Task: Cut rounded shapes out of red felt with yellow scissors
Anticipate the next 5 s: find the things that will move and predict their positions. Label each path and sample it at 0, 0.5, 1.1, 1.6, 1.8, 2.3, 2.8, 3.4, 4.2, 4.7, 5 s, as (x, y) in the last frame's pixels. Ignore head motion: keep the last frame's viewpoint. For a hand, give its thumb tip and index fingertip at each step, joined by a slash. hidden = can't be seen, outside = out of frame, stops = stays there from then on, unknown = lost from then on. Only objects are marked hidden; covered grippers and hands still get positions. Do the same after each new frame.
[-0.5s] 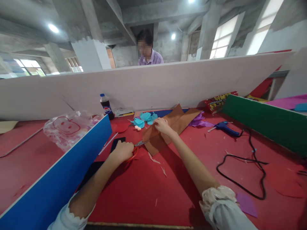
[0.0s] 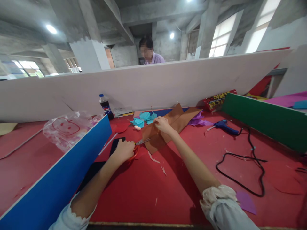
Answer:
scissors with yellow and orange handles: (136, 146) (136, 144) (136, 145) (136, 143) (137, 142) (136, 142) stops
left hand: (134, 149)/(132, 148) (134, 148)/(132, 146) (131, 150)/(132, 146) (134, 147)/(132, 145) (134, 146)/(132, 144) (134, 145)/(132, 143) (133, 144)/(133, 141) stops

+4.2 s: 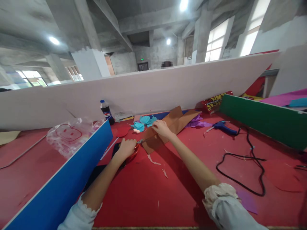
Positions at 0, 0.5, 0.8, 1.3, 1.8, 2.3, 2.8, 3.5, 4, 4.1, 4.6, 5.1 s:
scissors with yellow and orange handles: (138, 144) (137, 145) (137, 144) (139, 142) (139, 143) (139, 143) (139, 142) (141, 142) stops
left hand: (136, 147)/(135, 144) (135, 147)/(134, 145) (136, 147)/(134, 145) (139, 145)/(136, 142) (138, 146)/(136, 143) (138, 146)/(136, 144) (139, 145)/(137, 143) (140, 145)/(138, 142) (139, 145)/(138, 142) (140, 145)/(138, 142) stops

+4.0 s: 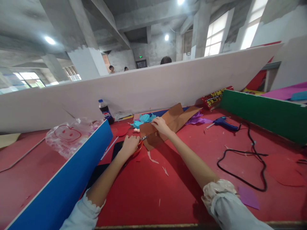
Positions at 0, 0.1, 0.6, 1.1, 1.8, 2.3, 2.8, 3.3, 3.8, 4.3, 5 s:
brown paper sheet: (169, 125) (169, 124) (169, 123) (170, 123) (169, 127) (178, 133) stops
right hand: (152, 123)/(152, 124) (152, 123)/(152, 124) (152, 122)/(151, 123) (153, 123)/(152, 124) (157, 144)/(157, 143) (157, 133)/(156, 129) (155, 128)/(154, 129) (157, 126)/(154, 127) stops

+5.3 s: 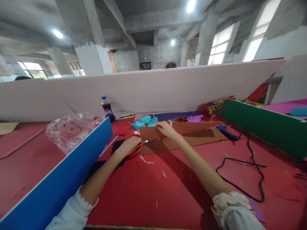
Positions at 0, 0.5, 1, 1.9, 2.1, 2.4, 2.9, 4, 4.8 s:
scissors with yellow and orange handles: (142, 144) (141, 142) (142, 138) (138, 138) (137, 138) (139, 138) (144, 134) (148, 135) (150, 135)
brown paper sheet: (181, 136) (181, 136) (182, 135) (182, 133) (181, 134) (182, 134) (182, 133) (185, 134) (186, 132)
left hand: (140, 145)/(139, 145) (140, 143)/(139, 144) (140, 140)/(141, 138) (140, 142)/(138, 140) (138, 141)/(136, 139) (138, 140)/(139, 135) (144, 138)/(142, 135) (147, 136)/(147, 133) (147, 137)/(148, 136)

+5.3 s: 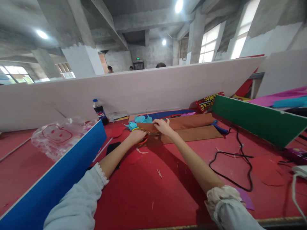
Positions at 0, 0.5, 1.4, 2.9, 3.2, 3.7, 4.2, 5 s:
scissors with yellow and orange handles: (147, 135) (148, 135) (150, 135) (154, 136) (154, 135) (155, 135) (158, 134) (159, 134)
right hand: (156, 125)/(153, 125) (156, 124)/(153, 124) (165, 123)/(162, 123) (168, 122)/(165, 124) stops

